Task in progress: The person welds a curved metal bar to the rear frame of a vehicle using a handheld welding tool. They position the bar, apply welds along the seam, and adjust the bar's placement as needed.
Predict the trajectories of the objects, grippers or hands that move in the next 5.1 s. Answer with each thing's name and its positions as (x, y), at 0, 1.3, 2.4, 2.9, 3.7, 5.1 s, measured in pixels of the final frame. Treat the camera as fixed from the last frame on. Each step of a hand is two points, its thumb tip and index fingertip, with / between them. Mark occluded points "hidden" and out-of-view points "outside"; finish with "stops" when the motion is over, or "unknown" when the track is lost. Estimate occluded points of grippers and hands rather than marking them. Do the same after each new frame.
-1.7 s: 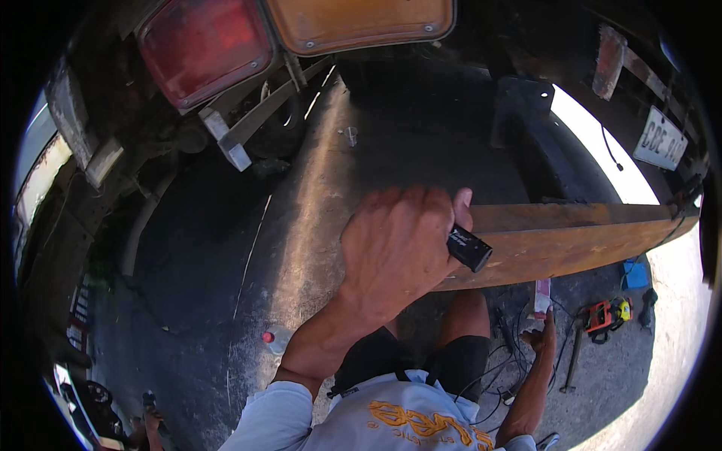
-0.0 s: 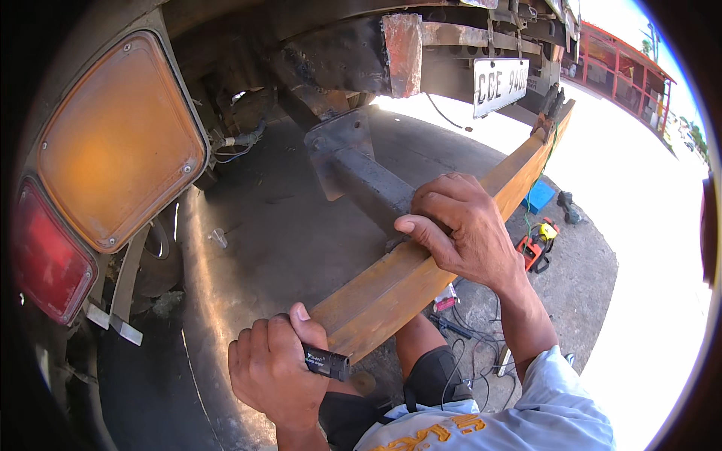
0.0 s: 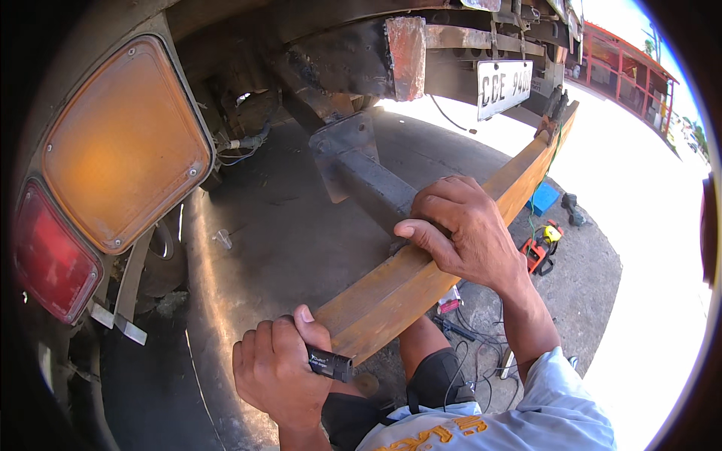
black lighter: (329, 363) (321, 374) (305, 386) (302, 336) (278, 338) hidden
pink and white welding rod box: (448, 297) (448, 297) (448, 297) (448, 297) (448, 297) (434, 269)
left hand: (297, 308)/(294, 335) (289, 318)/(288, 327) (272, 333)/(277, 344) (310, 301)/(294, 320) (288, 288)/(275, 312) (202, 320)/(199, 325)
right hand: (402, 230)/(425, 221) (467, 168)/(452, 173) (491, 261)/(472, 202) (463, 217)/(466, 198) (445, 204)/(465, 199) (434, 302)/(448, 292)

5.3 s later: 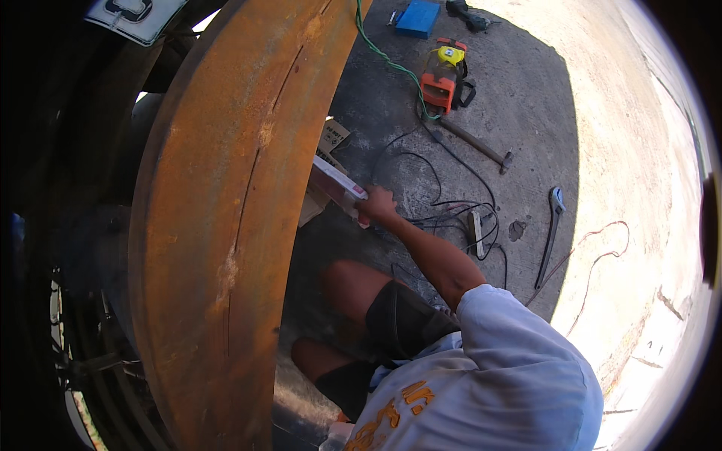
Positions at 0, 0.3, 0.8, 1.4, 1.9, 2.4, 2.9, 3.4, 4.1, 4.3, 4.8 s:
black lighter: hidden outside outside (218, 443) (219, 444) (211, 442) outside outside outside outside hidden
pink and white welding rod box: (336, 186) (385, 178) hidden (442, 103) (558, 111) (390, 267) (376, 235) stops
left hand: outside outside (181, 439)/(206, 449) (182, 436)/(204, 443) (184, 437)/(209, 441) (179, 421)/(207, 428) (182, 428)/(211, 435) (185, 433)/(213, 446) (186, 437)/(212, 450) (191, 444)/(204, 446) outside
right hand: (357, 206)/(365, 193) (424, 191)/(421, 186) unknown

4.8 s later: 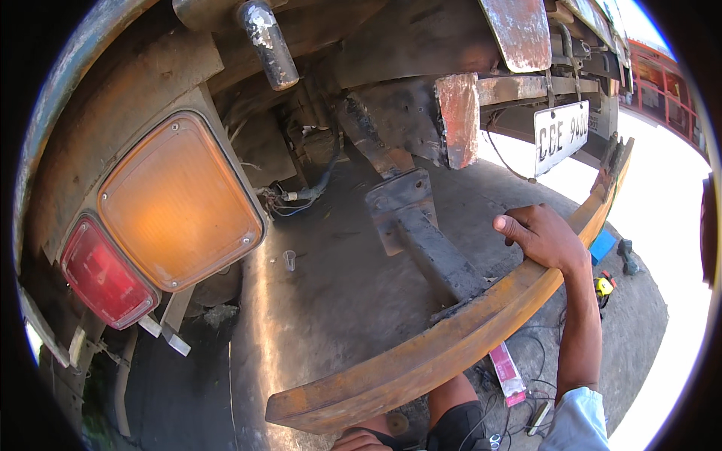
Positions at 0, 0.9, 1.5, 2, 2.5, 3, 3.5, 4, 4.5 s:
black lighter: hidden hidden (328, 389) (313, 433) (312, 433) hidden hidden hidden (311, 419)
gray welding rod: hidden hidden outside (390, 272) (411, 331) (362, 287) (352, 311) (353, 341) (397, 340)
black electrode holder: (485, 378) (485, 378) (485, 378) (485, 378) (485, 378) (485, 378) (485, 378) (490, 382) (552, 361)
left hand: outside (394, 448)/(390, 441) (334, 378)/(327, 349) (327, 381)/(317, 362) (308, 376)/(308, 353) (317, 369)/(300, 359) (315, 367)/(295, 359) (286, 365)/(276, 349) (300, 383)/(305, 351)

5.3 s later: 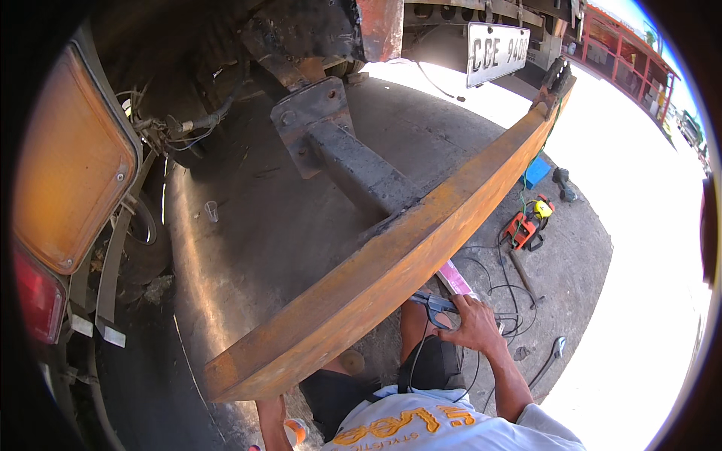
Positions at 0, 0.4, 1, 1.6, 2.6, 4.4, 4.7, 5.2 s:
gray welding rod: hidden hidden (415, 297) (417, 297) (416, 298) (521, 263) (613, 232) (378, 92)
black electrode holder: (440, 306) (450, 314) (465, 319) (465, 320) (463, 320) (576, 303) (639, 312) (542, 216)
left hand: (273, 372)/(270, 364) (342, 309)/(350, 302) (405, 288)/(410, 286) (416, 291)/(419, 288) (411, 290)/(415, 288) (202, 449)/(213, 448) (256, 395)/(269, 365) (284, 370)/(272, 320)
right hand: (441, 332)/(455, 300) (441, 341)/(461, 312) (463, 343)/(474, 321) (459, 346)/(473, 321) (456, 345)/(471, 319) (545, 337)/(576, 328) (608, 345)/(621, 328) (556, 284)/(501, 230)

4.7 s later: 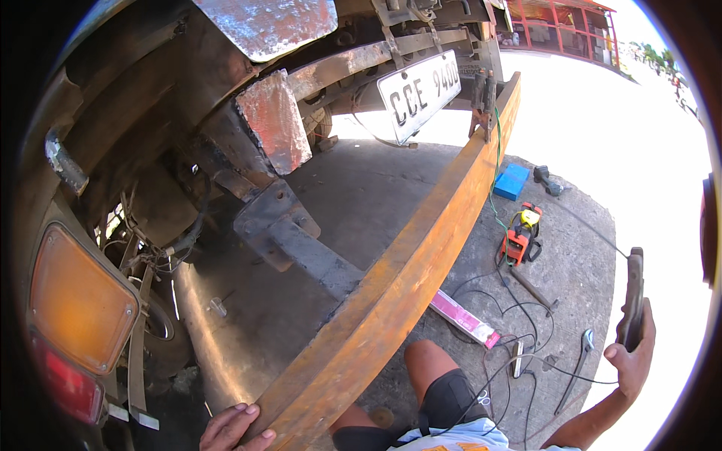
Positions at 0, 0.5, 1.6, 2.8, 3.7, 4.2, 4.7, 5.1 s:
black lighter: hidden outside outside outside (263, 438) (271, 430) (277, 431) (282, 431)
gray welding rod: (587, 225) (305, 192) (184, 203) (185, 209) (156, 196) (167, 146) (155, 141) (146, 147)
black electrode holder: (633, 300) (471, 279) (271, 290) (256, 304) (295, 276) (310, 234) (280, 276) (282, 278)
left hand: outside/(266, 430) (284, 433)/(266, 397) (262, 419)/(257, 420) (251, 420)/(252, 427) (260, 402)/(257, 414) (266, 401)/(257, 412) (269, 403)/(262, 411) (271, 405)/(263, 406)
right hand: (607, 345)/(627, 313) (500, 326)/(455, 278) (325, 329)/(292, 243) (322, 346)/(284, 262) (334, 315)/(307, 235) (335, 278)/(328, 221) (291, 277)/(274, 263) (289, 278)/(281, 271)

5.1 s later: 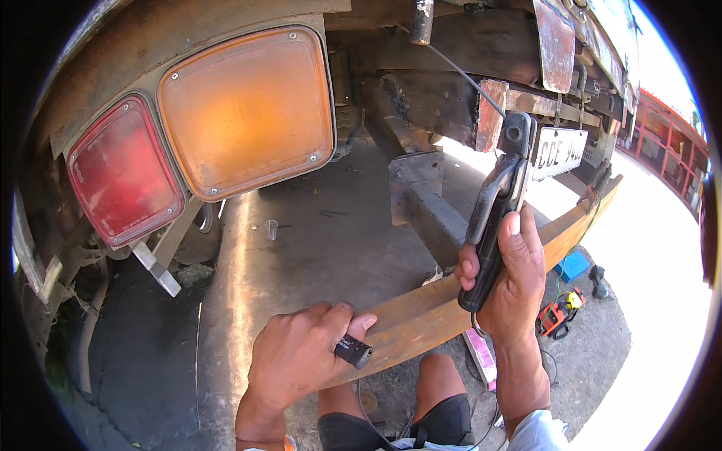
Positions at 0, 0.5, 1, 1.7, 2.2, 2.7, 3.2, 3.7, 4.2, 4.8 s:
black lighter: (353, 352) (340, 351) (327, 361) (346, 360) (347, 362) (320, 364) (293, 345) (269, 325) (300, 333) (324, 341)
gray welding rod: (453, 65) (441, 67) (446, 61) (458, 75) (427, 69) (469, 71) (460, 67) (474, 67) (457, 62) (466, 58)
black electrode holder: (498, 210) (457, 199) (440, 197) (490, 215) (466, 209) (447, 207) (421, 191) (421, 181) (409, 171) (425, 164)
left hand: (369, 320)/(344, 322) (361, 322)/(344, 316) (373, 346)/(370, 313) (378, 344)/(369, 311) (375, 345)/(370, 312) (373, 352)/(363, 310) (326, 316)/(323, 312) (302, 285)/(300, 282) (329, 308)/(309, 316) (361, 327)/(330, 320)
right hand: (518, 209)/(488, 207) (489, 185)/(447, 191) (410, 181)/(416, 182) (467, 212)/(468, 194) (436, 204)/(451, 195) (455, 176)/(424, 189) (399, 157)/(387, 167) (383, 162)/(383, 162) (362, 152)/(373, 155) (379, 146)/(387, 147)

